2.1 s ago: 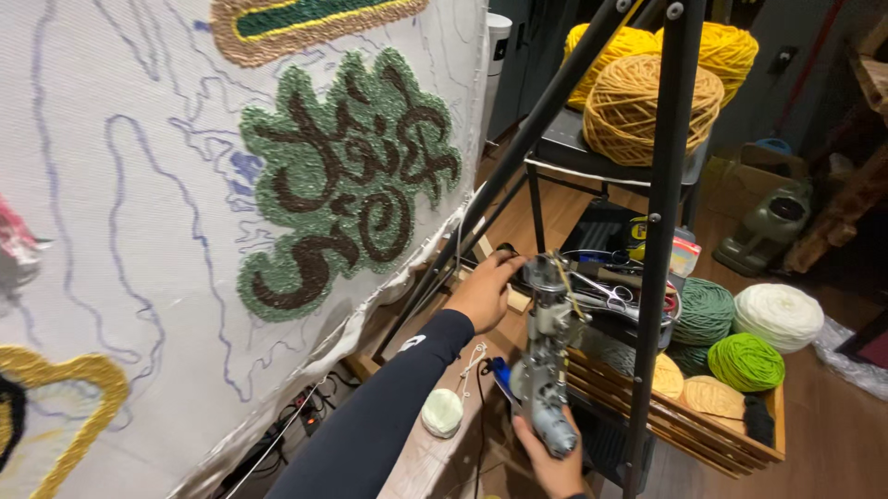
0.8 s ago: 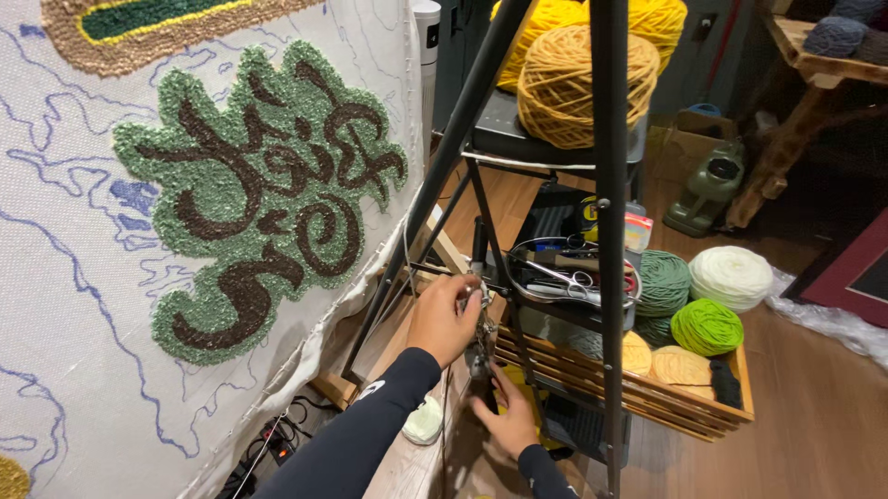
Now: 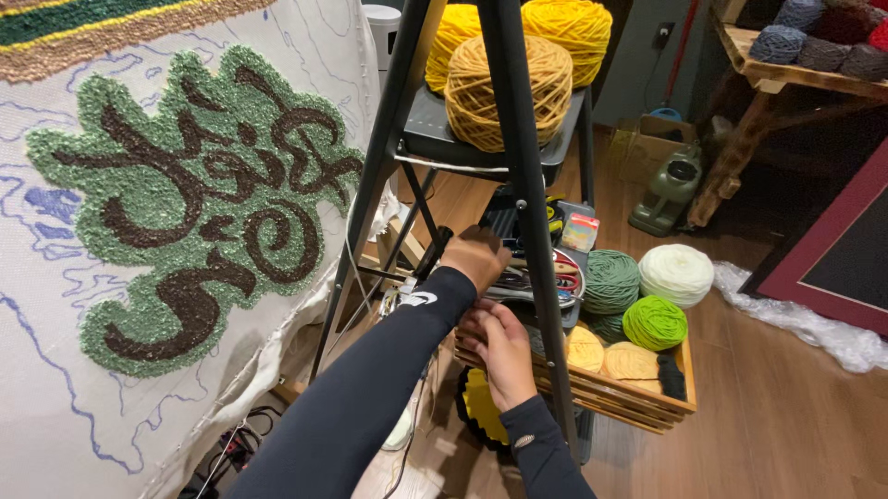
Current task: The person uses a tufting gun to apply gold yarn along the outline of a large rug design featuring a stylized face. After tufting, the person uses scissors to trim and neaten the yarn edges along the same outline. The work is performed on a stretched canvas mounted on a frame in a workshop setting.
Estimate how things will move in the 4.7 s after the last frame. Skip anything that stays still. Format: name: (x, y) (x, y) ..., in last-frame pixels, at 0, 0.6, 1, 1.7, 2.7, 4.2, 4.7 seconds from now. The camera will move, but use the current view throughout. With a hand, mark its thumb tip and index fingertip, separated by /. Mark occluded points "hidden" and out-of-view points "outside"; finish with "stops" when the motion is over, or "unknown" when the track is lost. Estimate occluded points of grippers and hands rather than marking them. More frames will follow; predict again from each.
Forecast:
small silver scissors: (473, 292) (347, 337) outside hidden hidden hidden hidden
left hand: (497, 259)/(494, 258) (270, 375)/(283, 363) outside unknown
right hand: (485, 316)/(475, 306) (370, 325)/(345, 316) outside unknown

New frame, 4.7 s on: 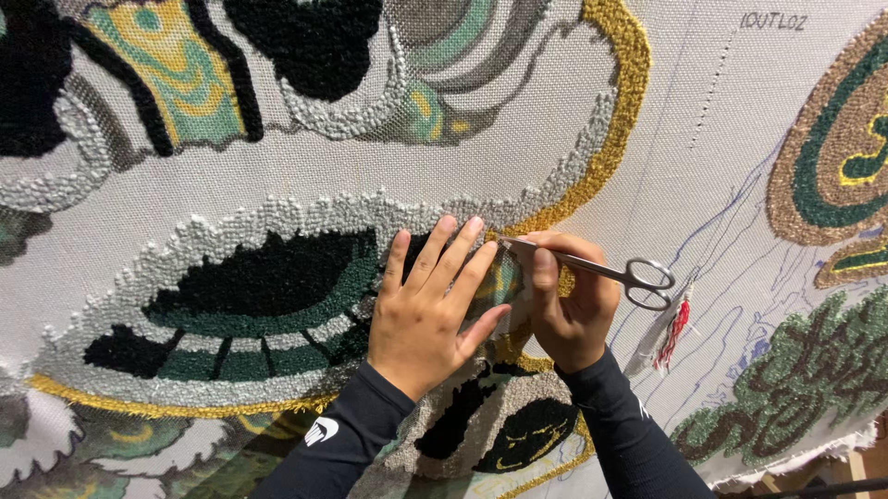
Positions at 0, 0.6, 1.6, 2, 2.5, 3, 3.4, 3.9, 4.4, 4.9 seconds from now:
small silver scissors: (594, 268) (573, 264) (570, 261) (567, 264) (580, 268) (589, 274) (594, 277) (577, 271) (589, 277) (592, 277)
left hand: (505, 308)/(491, 244) (502, 312)/(492, 243) (498, 311)/(484, 243) (499, 316)/(486, 247) (505, 315)/(487, 243) (508, 313)/(482, 232) (506, 315)/(479, 235) (504, 322)/(481, 246) stops
right hand: (540, 254)/(545, 239) (527, 254)/(532, 237) (523, 252)/(528, 237) (521, 250)/(526, 238) (530, 253)/(533, 238) (538, 261)/(543, 247) (537, 261)/(539, 246) (526, 257)/(529, 244) (535, 263)/(536, 250) (537, 262)/(539, 248)

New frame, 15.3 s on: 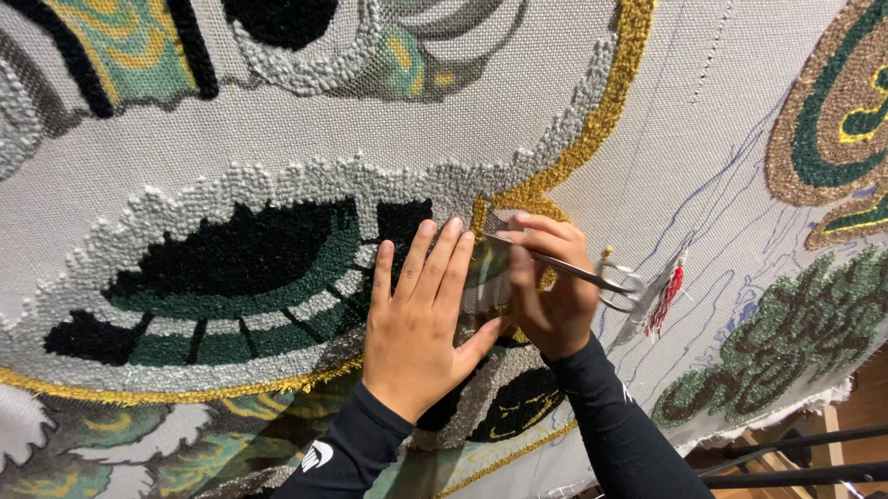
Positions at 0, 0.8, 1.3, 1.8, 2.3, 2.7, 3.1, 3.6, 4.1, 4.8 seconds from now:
small silver scissors: (568, 268) (585, 273) (578, 269) (582, 274) (576, 271) (588, 278) (579, 272) (604, 280) (604, 359) (620, 338)
left hand: (499, 322)/(465, 234) (508, 324)/(467, 235) (504, 326)/(472, 237) (505, 323)/(462, 233) (503, 326)/(464, 233) (499, 322)/(457, 234) (498, 326)/(455, 235) (498, 325)/(451, 234) (489, 325)/(435, 261) (517, 321)/(499, 259)
right hand: (517, 249)/(515, 237) (527, 251)/(528, 237) (524, 250)/(524, 235) (525, 250)/(528, 235) (527, 250)/(527, 234) (536, 254)/(537, 239) (532, 250)/(537, 234) (554, 254)/(557, 237) (580, 343)/(570, 330) (577, 321)/(573, 306)

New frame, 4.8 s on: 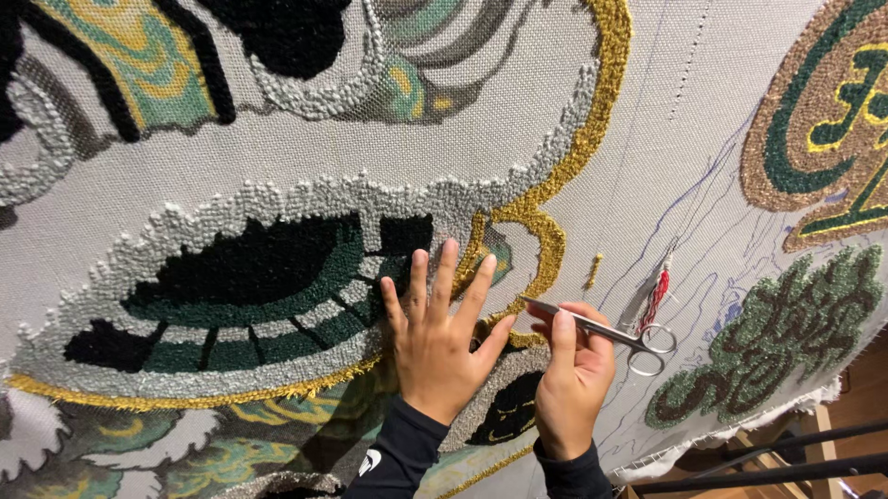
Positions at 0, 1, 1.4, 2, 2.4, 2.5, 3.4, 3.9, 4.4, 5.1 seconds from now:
small silver scissors: (605, 330) (552, 275) (544, 270) (545, 272) (546, 273) (561, 281) (545, 277) (550, 280) stops
left hand: (510, 318)/(491, 260) (500, 320)/(474, 252) (495, 327)/(472, 250) (489, 335)/(473, 256) (491, 327)/(470, 255) (497, 324)/(471, 256) (491, 332)/(470, 256) (493, 330)/(471, 255) stops
right hand: (565, 316)/(561, 302) (505, 263)/(509, 245) (502, 261)/(507, 244) (500, 262)/(507, 245) (501, 263)/(507, 246) (510, 266)/(515, 251) (501, 264)/(506, 249) stops

